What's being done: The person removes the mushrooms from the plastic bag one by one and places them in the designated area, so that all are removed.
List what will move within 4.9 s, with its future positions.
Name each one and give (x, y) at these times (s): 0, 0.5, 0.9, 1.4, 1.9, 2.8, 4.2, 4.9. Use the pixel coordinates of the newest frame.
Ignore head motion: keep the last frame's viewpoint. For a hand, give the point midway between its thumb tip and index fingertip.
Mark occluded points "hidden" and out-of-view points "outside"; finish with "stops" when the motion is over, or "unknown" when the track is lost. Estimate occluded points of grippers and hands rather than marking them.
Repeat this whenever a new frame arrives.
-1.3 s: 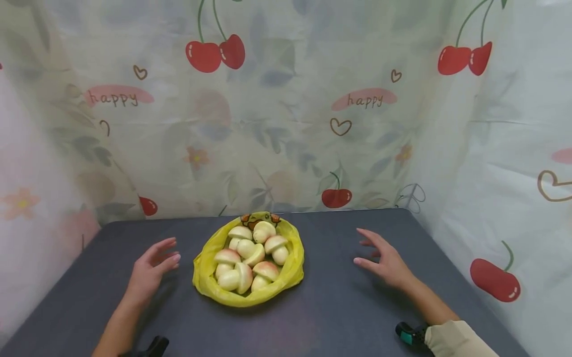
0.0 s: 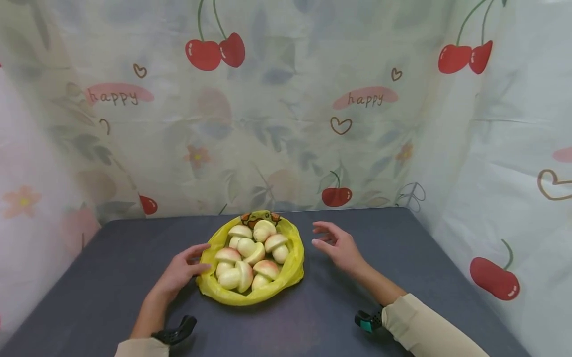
cream mushroom with pinkish cap: (277, 247) (277, 247) (277, 247) (277, 247) (277, 247) (275, 247) (300, 235) (327, 239)
right hand: (312, 231) (299, 225) (285, 222) (275, 228) (273, 239) (272, 244) (298, 233) (324, 234)

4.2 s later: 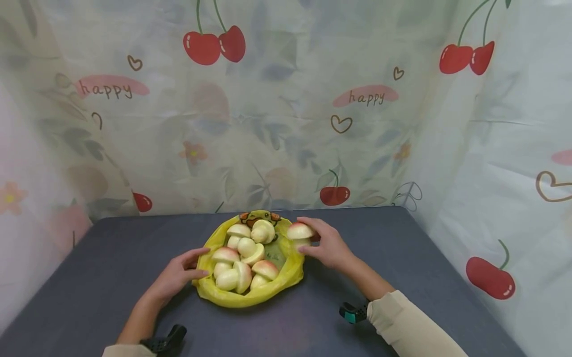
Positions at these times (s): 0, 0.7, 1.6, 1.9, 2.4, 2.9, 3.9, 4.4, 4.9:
cream mushroom with pinkish cap: (300, 235) (327, 238) (314, 221) stops
right hand: (297, 232) (323, 233) (310, 215) (308, 214) (306, 215) (310, 215) (318, 229) (300, 242) (291, 245)

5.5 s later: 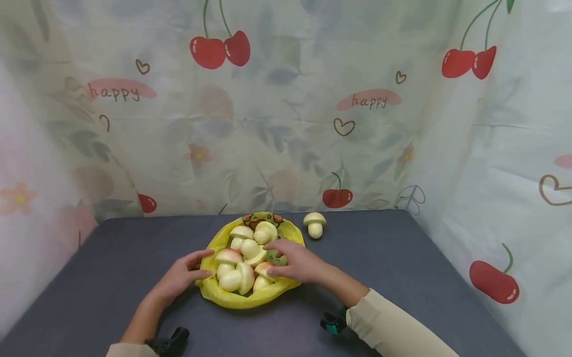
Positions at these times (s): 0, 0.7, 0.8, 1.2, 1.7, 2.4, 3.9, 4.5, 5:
cream mushroom with pinkish cap: (264, 276) (264, 275) (264, 275) (265, 278) (273, 269) (304, 253) (340, 230) stops
right hand: (266, 257) (258, 267) (259, 269) (263, 273) (270, 264) (302, 249) (337, 223) (336, 217) (337, 217)

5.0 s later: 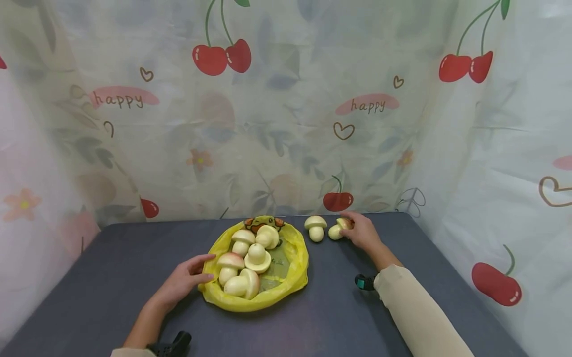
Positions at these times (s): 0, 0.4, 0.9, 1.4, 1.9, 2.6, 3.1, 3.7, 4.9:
cream mushroom with pinkish cap: (257, 259) (257, 259) (257, 259) (257, 259) (257, 259) (257, 259) (257, 259) (257, 259) (270, 254)
right hand: (338, 220) (338, 222) (336, 220) (337, 220) (334, 215) (304, 209) (278, 214) (259, 234) (270, 246)

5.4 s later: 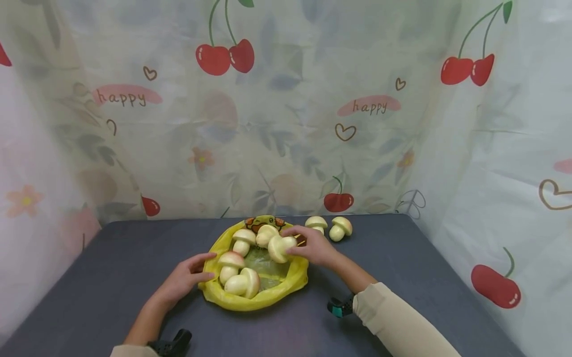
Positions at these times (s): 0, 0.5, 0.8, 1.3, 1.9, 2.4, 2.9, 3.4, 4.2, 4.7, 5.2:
cream mushroom with pinkish cap: (282, 248) (299, 245) (310, 243) (331, 246) (360, 251) (372, 243) (372, 235) (367, 230) (363, 225) stops
right hand: (285, 241) (303, 240) (315, 240) (334, 243) (361, 246) (373, 239) (374, 233) (370, 230) stops

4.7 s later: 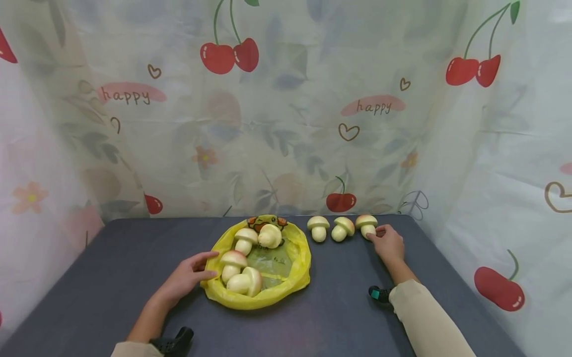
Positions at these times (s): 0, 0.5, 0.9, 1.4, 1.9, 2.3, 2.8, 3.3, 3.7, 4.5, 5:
right hand: (370, 230) (371, 231) (369, 231) (357, 229) (333, 214) (309, 203) (287, 204) (272, 214) (263, 227) (261, 236) (269, 231)

